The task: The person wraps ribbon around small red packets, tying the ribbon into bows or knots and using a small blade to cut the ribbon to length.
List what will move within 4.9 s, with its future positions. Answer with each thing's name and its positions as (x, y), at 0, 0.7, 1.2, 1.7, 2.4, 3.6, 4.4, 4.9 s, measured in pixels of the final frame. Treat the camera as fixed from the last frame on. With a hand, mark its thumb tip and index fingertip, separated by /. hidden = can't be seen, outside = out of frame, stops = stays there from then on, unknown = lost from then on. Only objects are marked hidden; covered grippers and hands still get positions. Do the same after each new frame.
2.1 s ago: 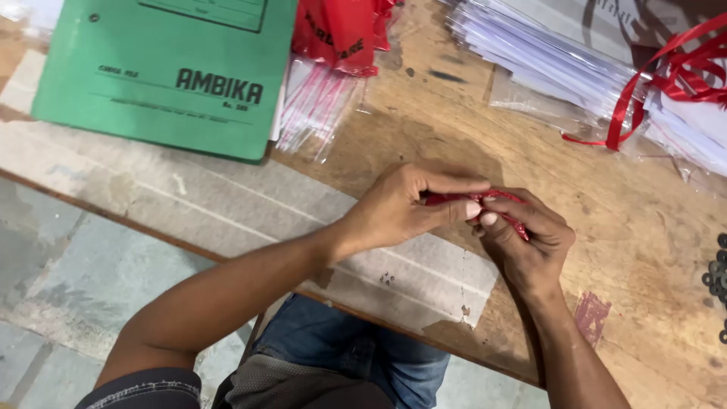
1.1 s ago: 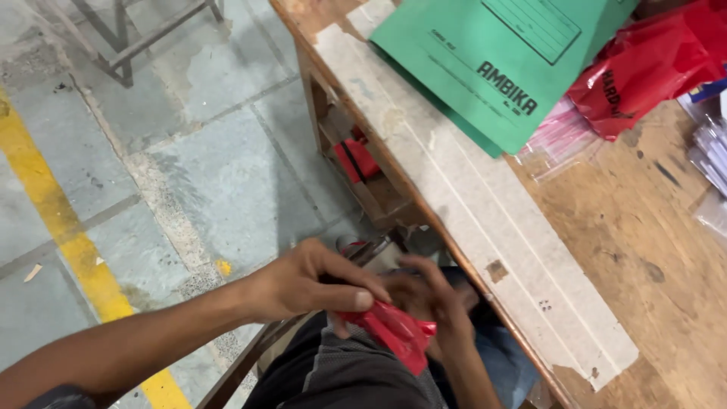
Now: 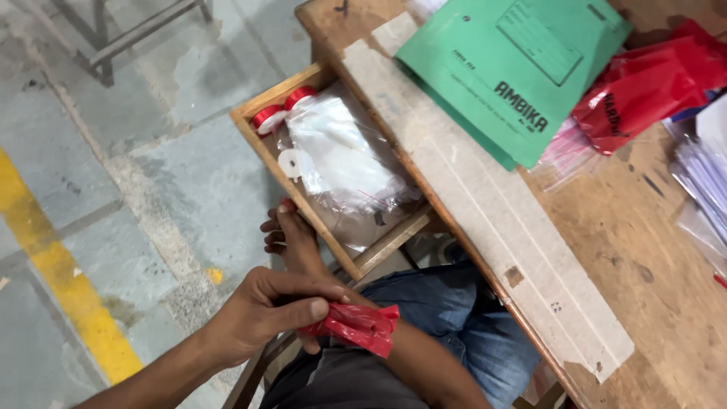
small red plastic packet: (354, 325) (334, 322) (326, 302) (322, 285) (319, 238) (354, 267) (355, 255) (328, 250)
wooden drawer with red handle: (332, 170) (316, 174) stops
red ribbon spool: (300, 98) (300, 98) (300, 105) (296, 112) (304, 114) (351, 214) (341, 227) (338, 215)
length of red ribbon: hidden hidden hidden hidden hidden hidden (410, 239) (439, 260)
left hand: (321, 302)/(342, 295) (303, 298)/(325, 292) (293, 288)/(315, 274) (288, 273)/(312, 263) (280, 229)/(307, 219) (322, 247)/(328, 200) (345, 241)/(356, 224) (325, 233)/(336, 200)
right hand: (281, 208)/(273, 217) (302, 110)/(292, 90) (302, 108)/(298, 86) (296, 128)/(284, 94) (295, 123)/(296, 97) (378, 214)/(362, 214) (482, 243)/(470, 232) (547, 307)/(537, 300)

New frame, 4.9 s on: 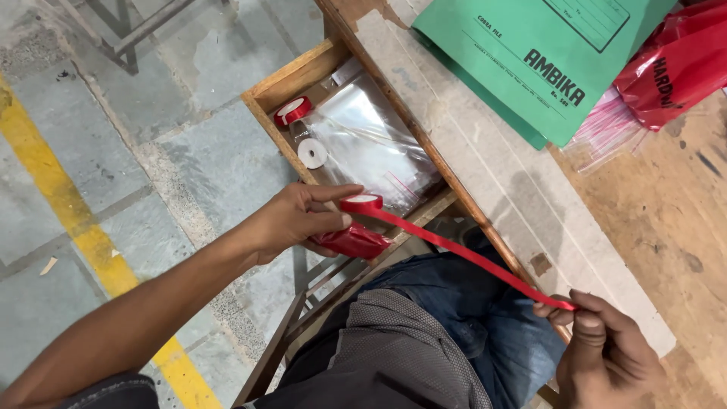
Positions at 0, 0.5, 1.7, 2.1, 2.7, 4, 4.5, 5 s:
small red plastic packet: (350, 240) (344, 283) (691, 288) (680, 295) (705, 259) (646, 245) (660, 233) (658, 247)
wooden drawer with red handle: (346, 148) (347, 153) (484, 170) hidden hidden hidden hidden hidden
red ribbon spool: (361, 203) (369, 221) hidden hidden hidden hidden hidden hidden
length of red ribbon: (468, 254) (451, 279) (622, 311) (630, 278) (579, 249) hidden (543, 245) (523, 245)
left hand: (346, 223)/(359, 188) (335, 265)/(327, 222) (696, 272)/(700, 268) (686, 274)/(681, 278) (707, 246)/(698, 239) (665, 245)/(682, 230) (684, 266)/(682, 257) (664, 263)/(659, 259)
right hand: (589, 311)/(577, 302) (556, 332)/(554, 313) outside outside (655, 277)/(657, 260) (657, 260)/(662, 239) (664, 249)/(671, 246) (681, 245)/(673, 244)

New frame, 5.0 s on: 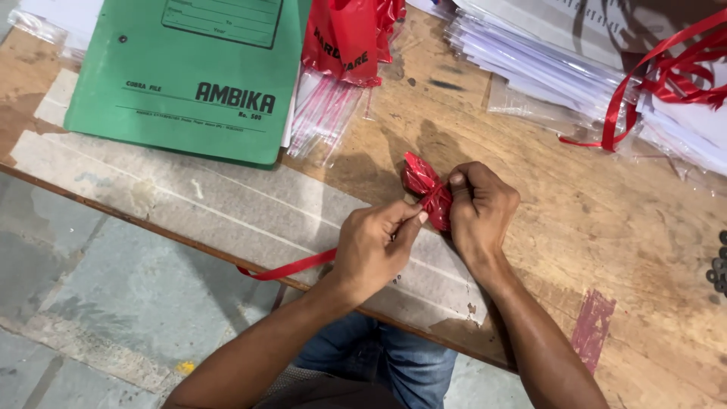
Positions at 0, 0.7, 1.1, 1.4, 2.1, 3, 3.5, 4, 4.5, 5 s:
small red plastic packet: (429, 193) (447, 213) (441, 215) (439, 225) (429, 221) (426, 250) (417, 232) (436, 199) (439, 216) (442, 231)
length of red ribbon: (295, 267) (440, 220) (438, 222) (434, 232) (378, 287) (337, 297) (382, 304) (258, 282) (291, 256) (321, 234)
left hand: (424, 214)/(420, 212) (420, 225)/(444, 223) (411, 223)/(436, 217) (412, 226)/(429, 226) (401, 222)/(393, 236) (399, 246)/(417, 252) (394, 250)/(386, 250) (410, 193)/(418, 201) (445, 206)/(437, 209) (446, 211)/(440, 203)
right hand: (462, 173)/(457, 175) (479, 183)/(472, 194) (486, 194)/(467, 209) (483, 199)/(467, 215) (455, 231)/(446, 205) (455, 258)/(453, 249) (463, 245)/(446, 243) (423, 257)/(409, 230) (448, 251)/(450, 228) (477, 224)/(467, 206)

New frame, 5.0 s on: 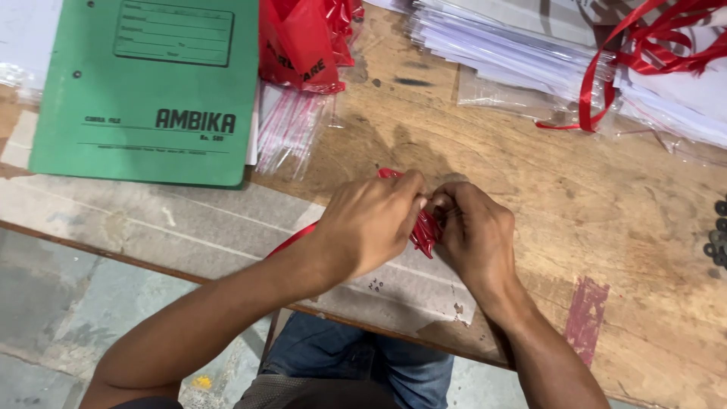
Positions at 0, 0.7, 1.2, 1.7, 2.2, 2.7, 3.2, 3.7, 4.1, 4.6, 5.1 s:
small red plastic packet: (418, 222) (405, 218) (398, 216) (404, 211) (384, 203) (385, 205) (387, 202) (398, 196) (402, 190) (409, 200) (409, 204)
length of red ribbon: (293, 239) (261, 274) (264, 258) (266, 242) (253, 255) (330, 223) (403, 194) (409, 185) (221, 286) (284, 230) (431, 195)
left hand: (417, 202)/(412, 194) (400, 220)/(397, 209) (396, 208)/(403, 213) (390, 205)/(391, 199) (373, 203)/(385, 184) (381, 187)/(381, 198) (387, 182)/(389, 195) (395, 187)/(402, 192) (390, 191)/(384, 175) (385, 214)/(395, 195) (396, 197)/(392, 190)
right hand: (455, 210)/(442, 193) (436, 196)/(426, 208) (426, 224)/(412, 218) (398, 173)/(396, 176) (389, 166)/(384, 171) (395, 198)/(392, 181) (421, 183)/(419, 180) (424, 185)/(409, 176) (428, 174)/(418, 178) (445, 165)/(443, 183) (444, 182)/(437, 195)

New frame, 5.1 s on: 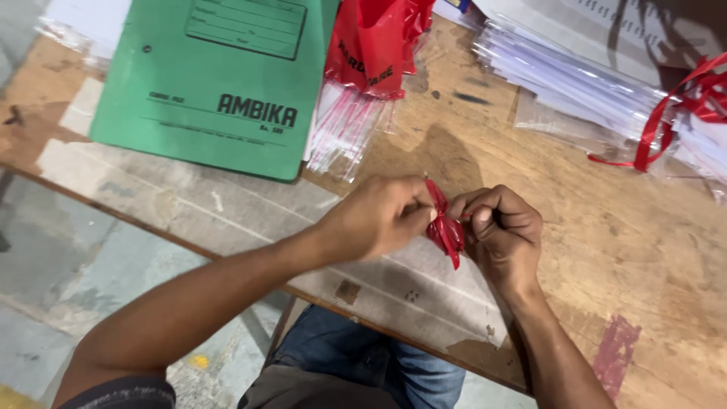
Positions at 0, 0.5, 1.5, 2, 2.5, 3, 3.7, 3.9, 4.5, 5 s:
small red plastic packet: (444, 224) (421, 246) (423, 227) (427, 219) (432, 206) (424, 207) (488, 92) (514, 109) stops
length of red ribbon: (466, 217) hidden hidden (375, 250) (437, 210) (238, 282) (370, 229) (387, 232) (417, 239) (415, 230)
left hand: (430, 214)/(426, 207) (431, 227)/(440, 231) (418, 213)/(420, 220) (429, 214)/(429, 223) (423, 208)/(427, 210) (407, 217)/(414, 216) (288, 313)/(291, 304) (303, 325)/(305, 312) (341, 346)/(345, 330) (336, 328)/(339, 312)
right hand: (481, 206)/(471, 218) (449, 216)/(446, 204) (457, 205)/(453, 194) (436, 239)/(443, 218) (457, 220)/(466, 210) (447, 205)/(460, 184) (501, 122)/(501, 79) (534, 174)/(551, 140) outside outside

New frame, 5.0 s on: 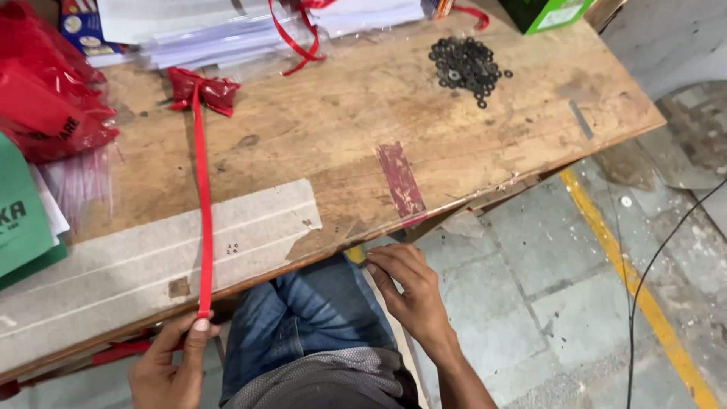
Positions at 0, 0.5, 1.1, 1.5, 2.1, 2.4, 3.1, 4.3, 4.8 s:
length of red ribbon: (206, 204) (190, 211) (161, 235) (156, 232) (159, 220) (158, 221) (167, 220) (237, 212) (228, 197)
left hand: (204, 325)/(202, 314) (185, 321)/(185, 307) (171, 336)/(176, 326) (167, 339)/(174, 328) (168, 332)/(177, 329) (173, 332)/(182, 325) (180, 332)/(182, 323) (244, 328)/(235, 323) (260, 319)/(250, 313)
right hand: (370, 269)/(371, 256) (342, 284)/(338, 271) (286, 309)/(280, 297) (274, 317)/(267, 305) (261, 326)/(252, 315) (258, 330)/(249, 318) (259, 331)/(245, 319) (404, 212)/(404, 197) (551, 162)/(563, 143)

